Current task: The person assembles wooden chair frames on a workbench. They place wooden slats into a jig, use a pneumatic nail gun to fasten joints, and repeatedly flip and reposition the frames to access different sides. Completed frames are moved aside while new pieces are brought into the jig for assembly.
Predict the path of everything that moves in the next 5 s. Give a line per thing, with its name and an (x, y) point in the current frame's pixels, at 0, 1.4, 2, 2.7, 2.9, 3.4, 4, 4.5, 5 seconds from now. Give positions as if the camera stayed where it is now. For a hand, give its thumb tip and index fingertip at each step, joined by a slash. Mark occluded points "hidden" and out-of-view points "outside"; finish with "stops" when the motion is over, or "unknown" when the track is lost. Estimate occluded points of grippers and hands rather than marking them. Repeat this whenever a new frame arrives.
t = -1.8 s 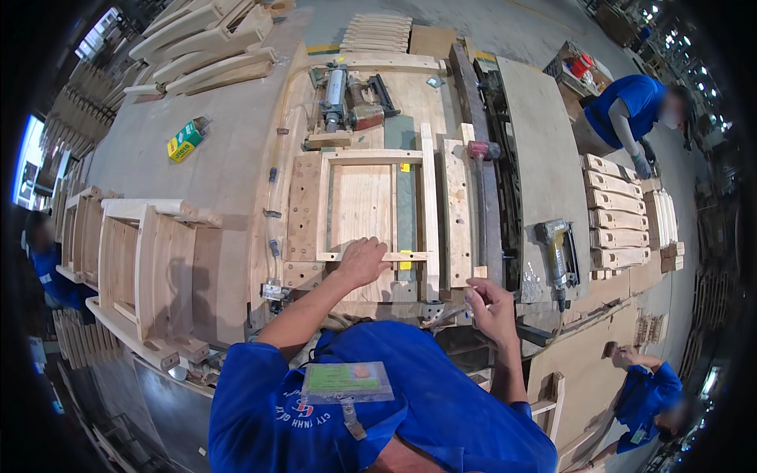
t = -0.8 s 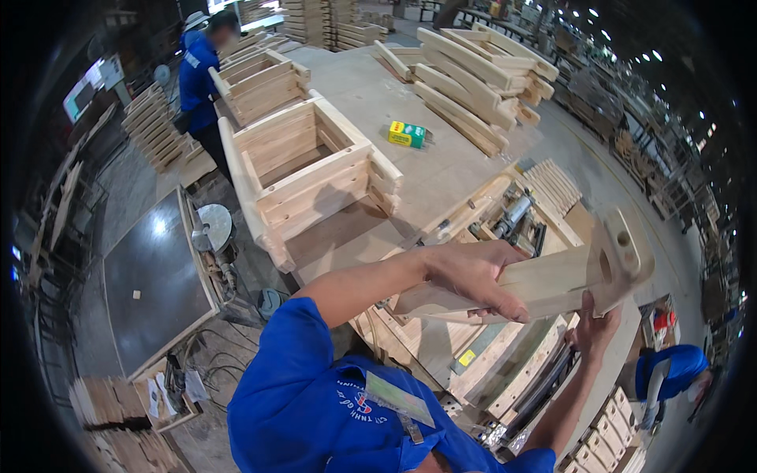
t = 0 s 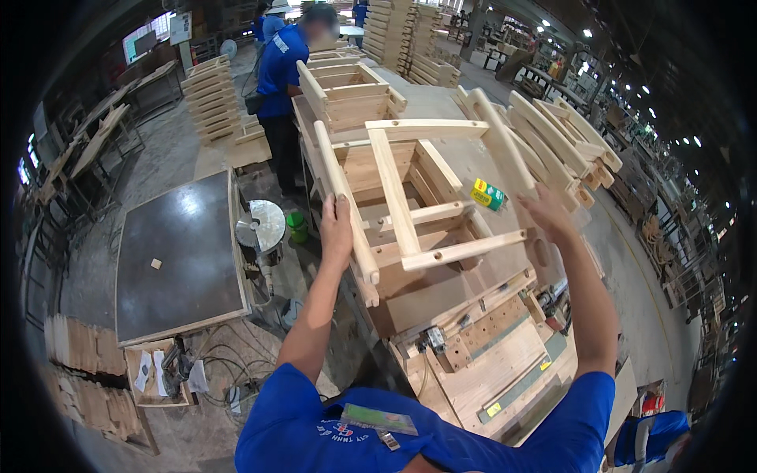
wooden chair frame: (420, 192) (439, 183) stops
wooden chair frame: outside outside outside outside outside (553, 398) (540, 368) (549, 365) (561, 366)
left hand: (342, 195)/(337, 190) (391, 242)/(393, 213) (505, 471)/(511, 471) outside outside (493, 414)/(504, 410) (477, 387)/(480, 380) (476, 386)/(478, 381) (485, 380)/(493, 373)
right hand: (523, 194)/(532, 185) (508, 328)/(518, 313) outside outside unknown

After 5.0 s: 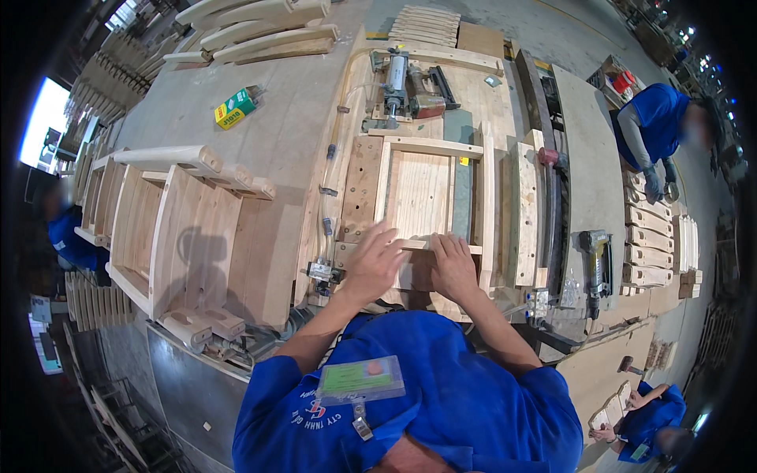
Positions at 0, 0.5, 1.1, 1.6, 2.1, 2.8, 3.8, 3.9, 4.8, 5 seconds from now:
red-headed mallet: (551, 175) (551, 175) (534, 173) (527, 51) (393, 97) (562, 270) (496, 147) (485, 142) (522, 160) (522, 160)
left hand: (402, 255)/(400, 243) (442, 230)/(439, 225) stops
right hand: (432, 263)/(436, 239) (546, 301)/(567, 286) (521, 204)/(534, 196) (510, 112)/(496, 121) (406, 144)/(415, 155) (521, 298)/(512, 302) (493, 172)/(497, 182) (486, 174)/(489, 186) (589, 275)/(603, 258) (594, 265)/(611, 244)

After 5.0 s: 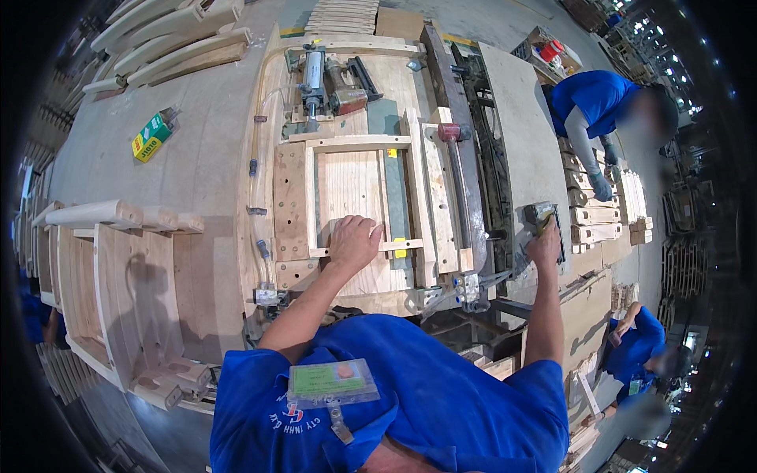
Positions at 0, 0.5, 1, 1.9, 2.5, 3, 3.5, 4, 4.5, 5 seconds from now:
yellow-grey pneumatic nail gun: (542, 228) (487, 262) (432, 257) (416, 147) (410, 140) (331, 133) (307, 138) (320, 194) (305, 246) (330, 239)
left hand: (381, 228)/(375, 224) (424, 276)/(418, 277) (439, 279)/(430, 289) (428, 184)/(422, 185) (430, 178)/(422, 177) (379, 153)/(377, 157) (364, 145)/(367, 148) (383, 200)/(388, 199) (371, 240)/(380, 237) (375, 251)/(380, 253)
right hand: (541, 235)/(556, 213) (488, 258)/(488, 265) (437, 261)/(441, 256) (422, 151)/(430, 149) (418, 144)/(426, 143) (359, 146)/(364, 134) (341, 147)/(329, 129) (355, 202)/(347, 184) (339, 249)/(328, 234) (360, 248)/(355, 227)

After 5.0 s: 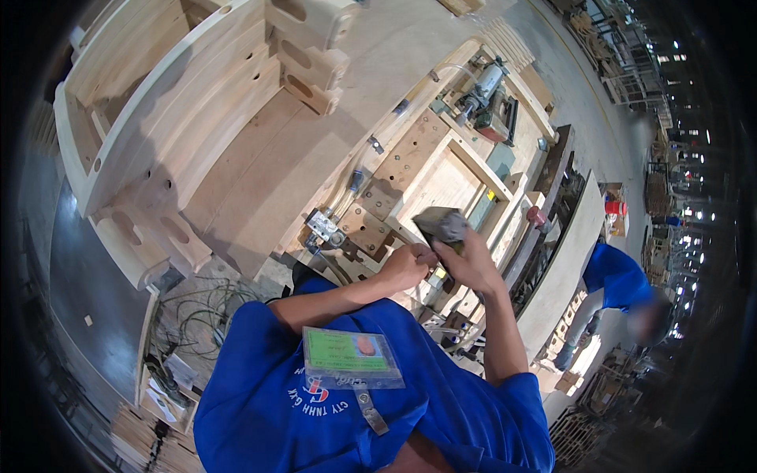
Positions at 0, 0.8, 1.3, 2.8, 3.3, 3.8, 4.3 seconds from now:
wooden chair frame: (452, 201) (452, 201) (442, 199) (444, 205) (444, 194) (579, 177) outside
yellow-grey pneumatic nail gun: (441, 228) (530, 346) (531, 346) hidden hidden hidden hidden
left hand: (432, 256)/(432, 259) (434, 260)/(434, 249) (420, 257)/(421, 244) (423, 263)/(430, 250) (431, 263)/(435, 251) (529, 264)/(548, 247) unknown
right hand: (436, 247)/(441, 227) (519, 343)/(541, 335) (453, 344)/(452, 338) (497, 232)/(503, 216) (471, 225)/(491, 214) (611, 289)/(614, 248) (388, 275)/(454, 185)

